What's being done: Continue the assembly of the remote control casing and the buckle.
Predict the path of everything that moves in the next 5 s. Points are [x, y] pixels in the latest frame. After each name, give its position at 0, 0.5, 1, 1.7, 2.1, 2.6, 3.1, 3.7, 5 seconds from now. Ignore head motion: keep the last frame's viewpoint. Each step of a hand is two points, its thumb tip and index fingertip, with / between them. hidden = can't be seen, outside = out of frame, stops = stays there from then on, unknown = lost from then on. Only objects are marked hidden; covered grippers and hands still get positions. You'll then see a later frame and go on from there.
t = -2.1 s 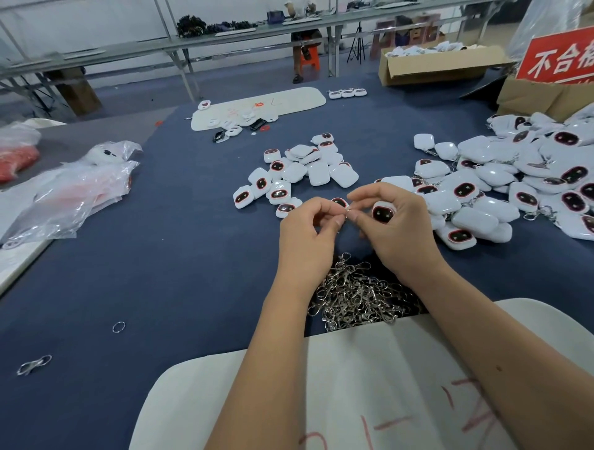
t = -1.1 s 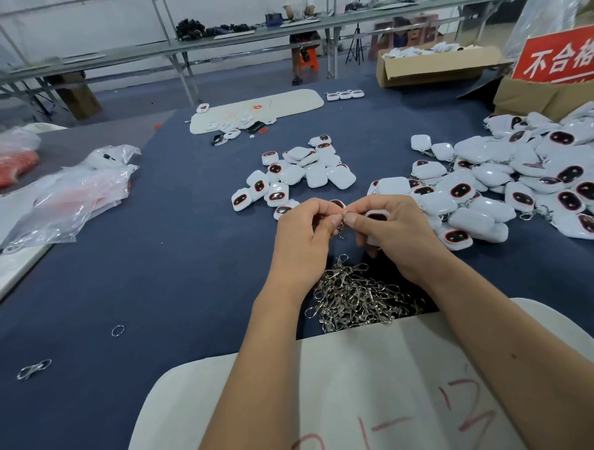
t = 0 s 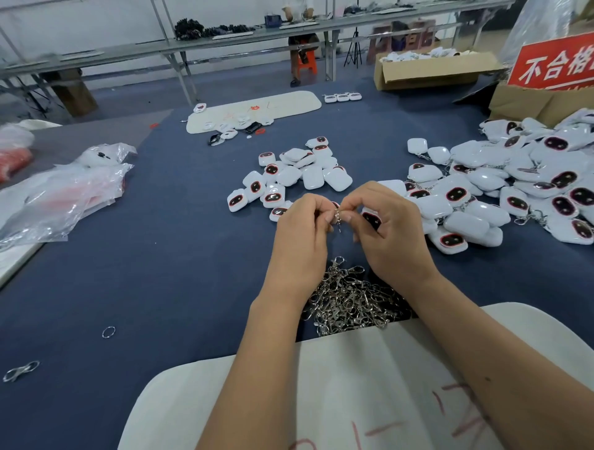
white remote casing: [371, 219] [369, 210] [373, 201] [380, 205] [379, 207] [377, 210] [384, 210] [376, 208] [364, 201]
metal keyring clasp: [337, 220] [336, 217] [342, 243] [357, 234] [355, 237] [355, 236] [363, 235] [352, 235] [341, 226]
left hand: [321, 213]/[331, 219] [319, 213]/[331, 221] [330, 229]/[344, 235] [339, 231]/[350, 240] [334, 238]/[350, 242] [329, 247]/[346, 244] [347, 231]/[357, 231] [340, 228]/[343, 236] [334, 223]/[337, 219]
right hand: [348, 214]/[345, 217] [348, 211]/[352, 204] [357, 195]/[358, 187] [365, 192]/[373, 198] [366, 197]/[375, 205] [367, 197]/[376, 207] [377, 196]/[373, 207] [365, 198]/[365, 209] [350, 189]/[352, 201]

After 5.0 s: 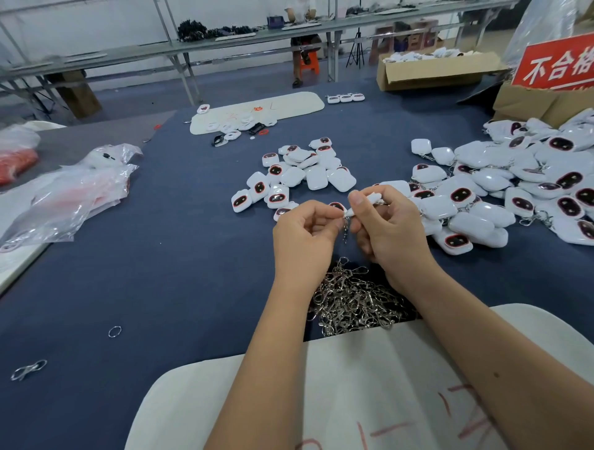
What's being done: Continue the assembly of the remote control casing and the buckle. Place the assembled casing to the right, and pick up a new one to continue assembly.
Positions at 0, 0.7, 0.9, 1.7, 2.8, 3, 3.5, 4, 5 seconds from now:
white remote casing: [368, 201] [367, 200] [363, 200] [361, 199] [362, 201] [368, 198] [422, 180] stops
metal keyring clasp: [345, 226] [341, 218] [339, 221] [340, 220] [337, 211] [342, 214] hidden hidden hidden
white remote casing: [337, 207] [337, 207] [337, 207] [337, 207] [337, 207] [337, 207] [345, 223] [354, 228] [361, 224]
metal keyring clasp: hidden hidden hidden hidden hidden hidden hidden [342, 263] [329, 216]
left hand: [338, 224]/[341, 220] [339, 219]/[338, 216] [336, 223]/[339, 225] [334, 211]/[335, 210] [328, 214]/[336, 217] [332, 214]/[340, 222] [328, 237]/[336, 224] [348, 267]/[334, 263] [325, 213]/[318, 213]
right hand: [354, 190]/[356, 202] [354, 191]/[356, 197] [345, 200]/[354, 199] [360, 191]/[355, 189] [353, 197]/[354, 191] [357, 192]/[357, 193] [365, 212]/[361, 193] [340, 231]/[338, 210] [329, 224]/[333, 224]

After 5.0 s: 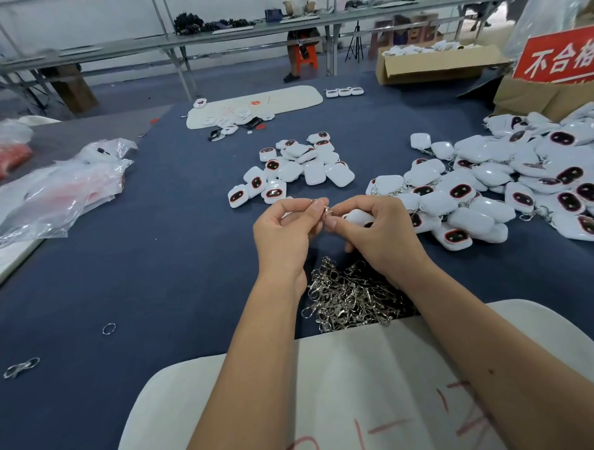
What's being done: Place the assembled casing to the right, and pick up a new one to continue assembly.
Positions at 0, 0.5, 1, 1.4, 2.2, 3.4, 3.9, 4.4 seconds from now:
white remote casing: [359, 219] [363, 215] [365, 212] [363, 215] [364, 213] [363, 215] [361, 216] [368, 210]
metal keyring clasp: [327, 212] [325, 209] [324, 214] [326, 204] [338, 205] [332, 217] [329, 225] [339, 218]
left hand: [323, 208]/[316, 208] [320, 211]/[313, 212] [318, 214]/[314, 216] [318, 207]/[312, 210] [330, 209]/[322, 211] [329, 219]/[332, 219] [323, 212]/[328, 216] [334, 213]/[335, 216]
right hand: [326, 220]/[330, 219] [332, 212]/[332, 214] [339, 208]/[337, 213] [335, 208]/[328, 215] [333, 213]/[331, 208] [337, 213]/[332, 214] [335, 216]/[333, 218] [342, 204]/[338, 207]

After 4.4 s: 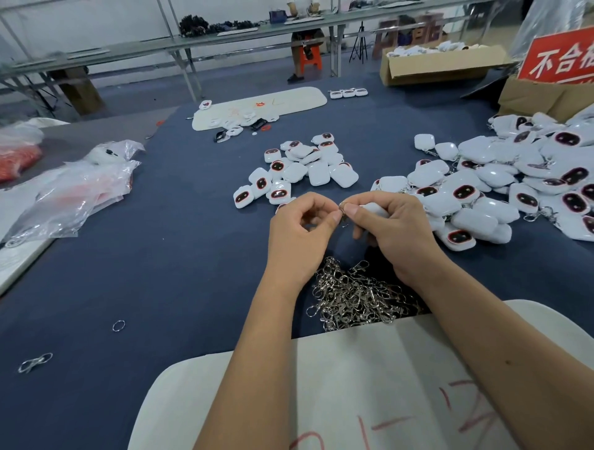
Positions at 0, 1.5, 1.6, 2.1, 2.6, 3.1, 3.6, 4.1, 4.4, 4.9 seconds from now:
white remote casing: [372, 211] [368, 214] [368, 214] [360, 219] [373, 214] stops
metal keyring clasp: [343, 218] [338, 222] [337, 222] [335, 225] [343, 222] [338, 221] [349, 234] stops
left hand: [338, 213]/[339, 217] [323, 211]/[332, 217] [322, 211]/[332, 217] [322, 216]/[331, 223] [332, 209]/[341, 216] [323, 211]/[333, 220] [333, 225]/[345, 233] [336, 225]/[345, 232] stops
right hand: [346, 205]/[342, 207] [344, 212]/[339, 212] [344, 212]/[339, 212] [344, 217]/[336, 220] [349, 211]/[345, 214] [350, 203]/[342, 204] [359, 195]/[358, 205] [362, 199]/[361, 213] stops

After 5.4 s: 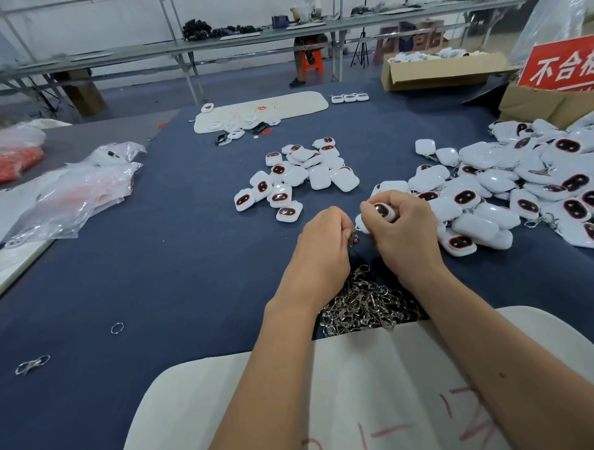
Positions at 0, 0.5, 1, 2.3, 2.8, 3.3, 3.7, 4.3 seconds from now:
white remote casing: [376, 215] [378, 217] [378, 213] [365, 202] [364, 207] [360, 202] stops
metal keyring clasp: [354, 238] [356, 238] [355, 230] [341, 212] [346, 225] [335, 208] [331, 218] [333, 209]
left hand: [338, 228]/[348, 235] [335, 238]/[347, 239] [347, 226]/[356, 223] [338, 213]/[334, 207] [339, 228]/[345, 223] [332, 214]/[333, 207] [332, 221]/[338, 219] [333, 217]/[331, 211]
right hand: [364, 203]/[366, 215] [367, 207]/[369, 218] [371, 199]/[370, 211] [361, 192]/[357, 194] [355, 195]/[356, 212] [351, 198]/[353, 194] [350, 202]/[352, 201] [353, 199]/[351, 194]

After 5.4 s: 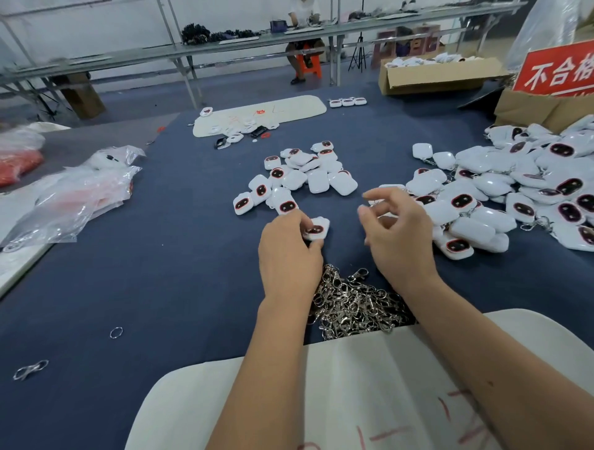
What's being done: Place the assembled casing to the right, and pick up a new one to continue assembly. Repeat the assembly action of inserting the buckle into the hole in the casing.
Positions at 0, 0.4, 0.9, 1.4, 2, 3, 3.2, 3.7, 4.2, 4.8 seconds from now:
white remote casing: [316, 228] [337, 221] [362, 221] [364, 230] [370, 226] [369, 225] [369, 225] [366, 226] [372, 225] [373, 224]
metal keyring clasp: hidden hidden [324, 244] [328, 225] [335, 229] stops
left hand: [316, 236]/[314, 226] [331, 237]/[321, 241] [319, 232]/[318, 238] [322, 225]/[326, 224] [328, 231]/[328, 226] [335, 226]/[339, 227] [334, 227]/[339, 229] [332, 226]/[334, 229] [329, 226]/[334, 228] [328, 222]/[335, 227]
right hand: [364, 207]/[367, 196] [331, 241]/[327, 214] [381, 208]/[365, 221] [329, 231]/[333, 233] [339, 222]/[336, 227] [343, 220]/[341, 229] [343, 221]/[341, 228] [341, 221]/[335, 226] stops

